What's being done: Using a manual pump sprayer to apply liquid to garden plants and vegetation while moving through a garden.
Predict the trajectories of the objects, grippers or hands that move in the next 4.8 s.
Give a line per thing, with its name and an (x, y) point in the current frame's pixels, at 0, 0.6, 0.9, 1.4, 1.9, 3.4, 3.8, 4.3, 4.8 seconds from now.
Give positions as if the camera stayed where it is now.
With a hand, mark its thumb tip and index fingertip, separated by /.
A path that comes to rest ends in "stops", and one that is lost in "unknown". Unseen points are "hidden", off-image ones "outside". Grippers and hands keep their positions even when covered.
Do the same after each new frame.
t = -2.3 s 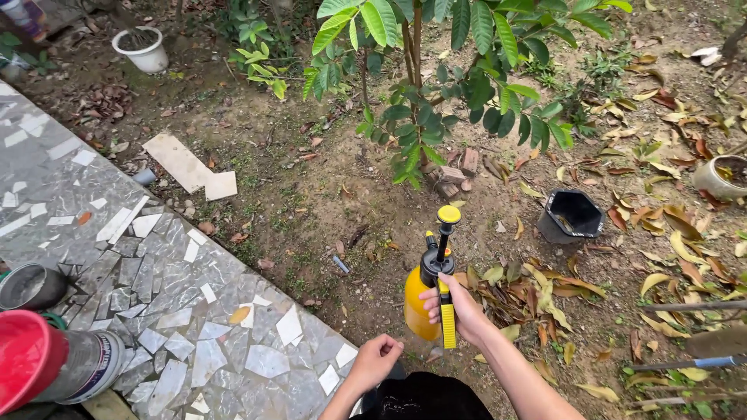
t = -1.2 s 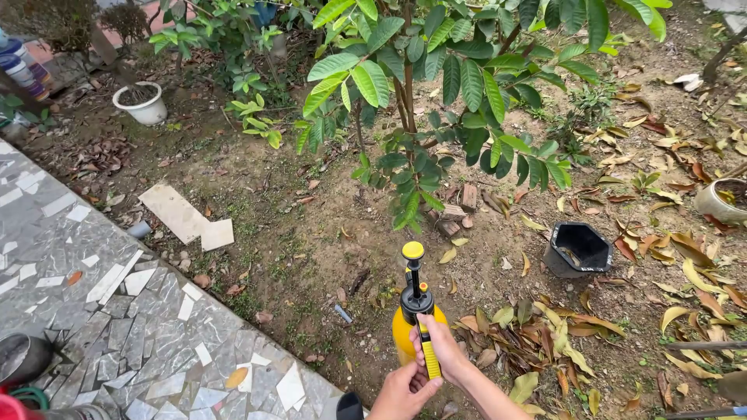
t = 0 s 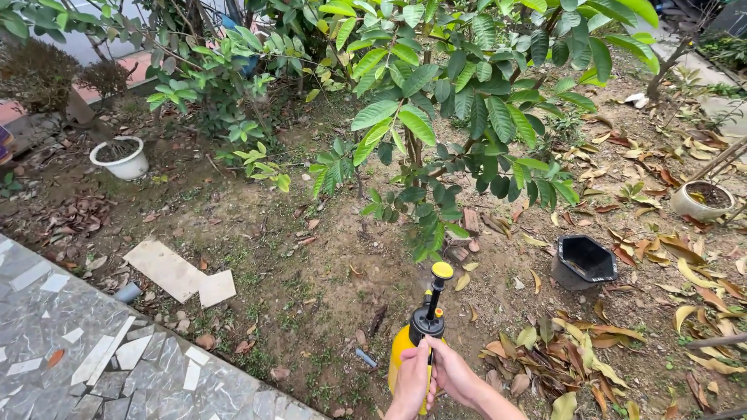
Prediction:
yellow pump sprayer: (418, 348) (428, 340) (442, 333) (451, 337) (413, 340) (352, 314) (359, 312) (373, 320) (361, 315)
left hand: (427, 349)/(440, 386) (427, 330)/(434, 374) (448, 325)/(459, 368) (459, 330)/(471, 372) (414, 326)/(425, 367) (340, 296)/(344, 331) (351, 301)/(360, 332) (346, 306)/(369, 341) (356, 302)/(362, 332)
right hand: (426, 335)/(398, 359) (446, 355)/(451, 359) (447, 383)/(453, 342) (457, 387)/(456, 352) (431, 384)/(431, 349) (361, 353)/(380, 316) (386, 356)/(401, 317) (401, 364)/(408, 326) (393, 346)/(394, 322)

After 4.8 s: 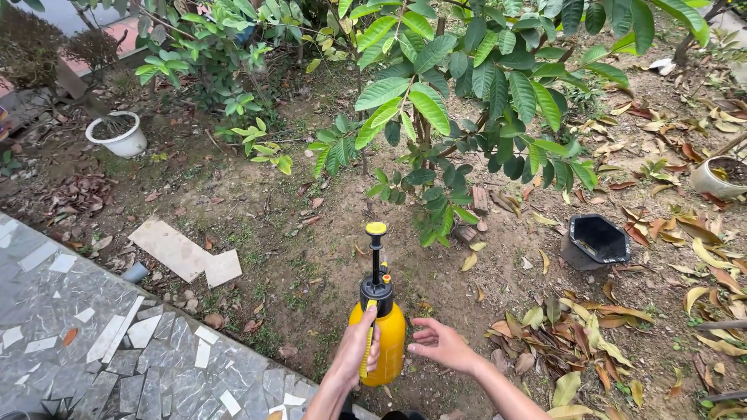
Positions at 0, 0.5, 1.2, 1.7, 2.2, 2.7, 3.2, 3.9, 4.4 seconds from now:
yellow pump sprayer: (377, 322) (314, 294) (281, 273) (306, 279) (311, 295) (292, 273) (237, 242) (220, 242) (220, 260)
left hand: (372, 309)/(378, 340) (302, 278)/(315, 315) (288, 266)/(280, 293) (296, 263)/(301, 300) (310, 276)/(307, 311) (293, 258)/(290, 290) (242, 227)/(236, 260) (227, 230)/(217, 259) (218, 243)/(218, 278)
right hand: (409, 349)/(410, 322) (351, 324)/(360, 302) (340, 313)/(346, 298) (364, 319)/(365, 310) (355, 317)/(351, 315) (339, 304)/(338, 303) (291, 279)/(292, 279) (282, 284)/(283, 284) (287, 287)/(287, 287)

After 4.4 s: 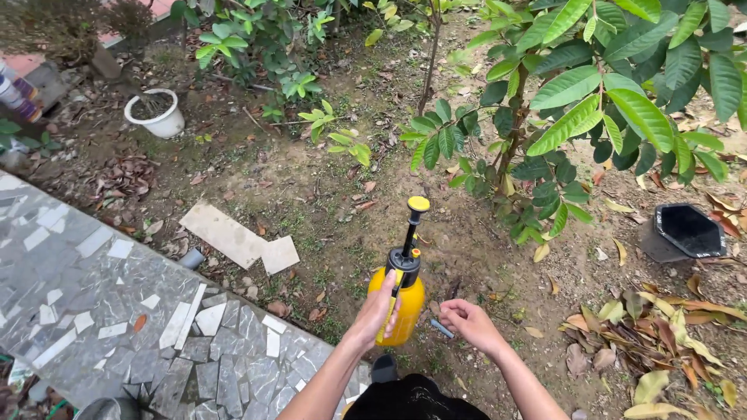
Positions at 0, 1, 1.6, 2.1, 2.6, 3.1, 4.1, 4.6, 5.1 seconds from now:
yellow pump sprayer: (398, 292) (425, 296) (356, 261) (294, 242) (292, 249) (316, 259) (303, 238) (254, 216) (232, 212)
left hand: (394, 272)/(397, 313) (418, 278)/(423, 317) (358, 247)/(357, 277) (301, 227)/(297, 257) (296, 233)/(294, 264) (316, 240)/(317, 276) (304, 223)/(302, 252) (259, 202)/(256, 231) (239, 203)/(231, 226)
right hand: (444, 312)/(438, 309) (461, 321)/(453, 321) (412, 289)/(408, 292) (372, 284)/(371, 285) (372, 292)/(369, 293) (394, 290)/(391, 289) (372, 269)/(371, 271) (327, 255)/(327, 256) (295, 250)/(296, 249)

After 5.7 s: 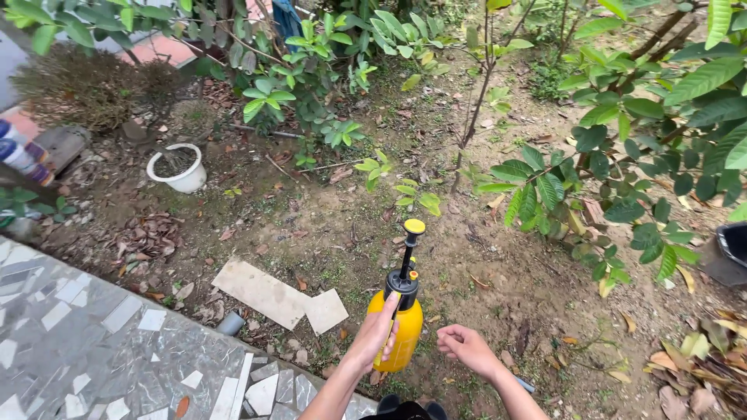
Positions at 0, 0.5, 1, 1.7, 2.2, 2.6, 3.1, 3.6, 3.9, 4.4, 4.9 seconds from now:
yellow pump sprayer: (396, 315) (408, 334) (391, 320) (310, 284) (287, 273) (303, 277) (331, 287) (309, 271) (272, 258) (204, 240) (206, 245)
left hand: (395, 296)/(395, 334) (406, 315)/(408, 352) (388, 298)/(389, 338) (316, 272)/(311, 299) (291, 258)/(289, 291) (306, 261)/(303, 294) (330, 266)/(327, 302) (302, 251)/(305, 286) (272, 244)/(271, 273) (203, 224)/(204, 258) (209, 233)/(203, 262)
right hand: (441, 336)/(436, 335) (448, 347)/(442, 345) (432, 339)/(427, 339) (375, 318)/(373, 319) (356, 316)/(353, 315) (369, 313)/(366, 314) (391, 322)/(386, 322) (376, 317)/(373, 317) (347, 303)/(345, 305) (293, 292)/(293, 295) (293, 300)/(292, 300)

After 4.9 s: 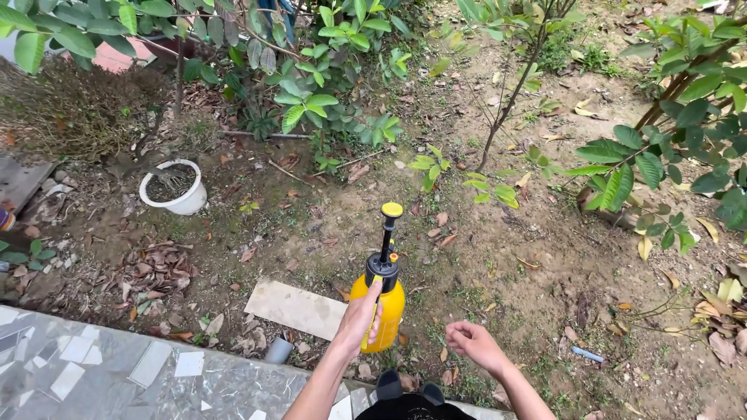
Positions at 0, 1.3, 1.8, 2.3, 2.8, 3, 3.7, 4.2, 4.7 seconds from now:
yellow pump sprayer: (378, 296) (349, 303) (287, 295) (277, 305) (277, 291) (276, 290) (275, 286) stops
left hand: (378, 282)/(381, 318) (345, 291)/(349, 321) (286, 311)/(278, 332) (268, 320)/(265, 343) (261, 303)/(266, 333) (263, 303)/(268, 332) (265, 299)/(270, 326) stops
right hand: (451, 334)/(444, 334) (419, 322)/(414, 323) (321, 251)/(314, 256) (307, 261)/(304, 264) (299, 256)/(294, 248) (298, 256)/(292, 248) (296, 247)/(290, 243) stops

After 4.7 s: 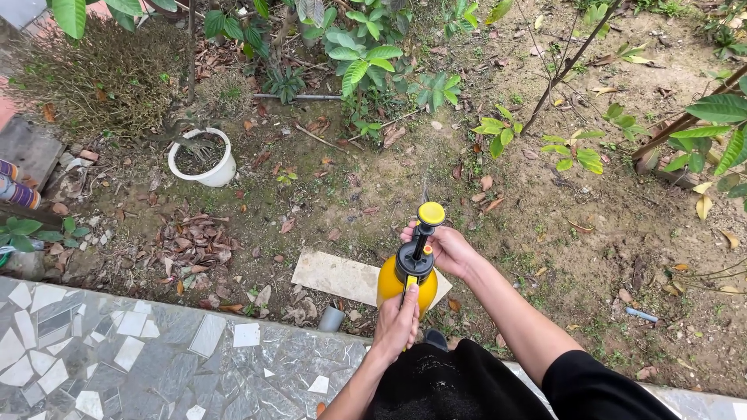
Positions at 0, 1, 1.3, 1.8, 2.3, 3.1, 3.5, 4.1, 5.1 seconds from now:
left hand: (413, 288)/(419, 317) (410, 284)/(414, 313) (411, 285)/(415, 314) (411, 285)/(415, 314) (412, 282)/(415, 313) (410, 281)/(415, 310) (420, 288)/(416, 303) (415, 303)/(415, 301) (423, 293)/(419, 297)
right hand: (420, 231)/(410, 225) (417, 227)/(408, 222) (418, 228)/(408, 222) (417, 228)/(408, 223) (418, 226)/(409, 222) (417, 226)/(409, 220) (447, 191)/(435, 195) (439, 189)/(456, 209) (412, 211)/(426, 223)

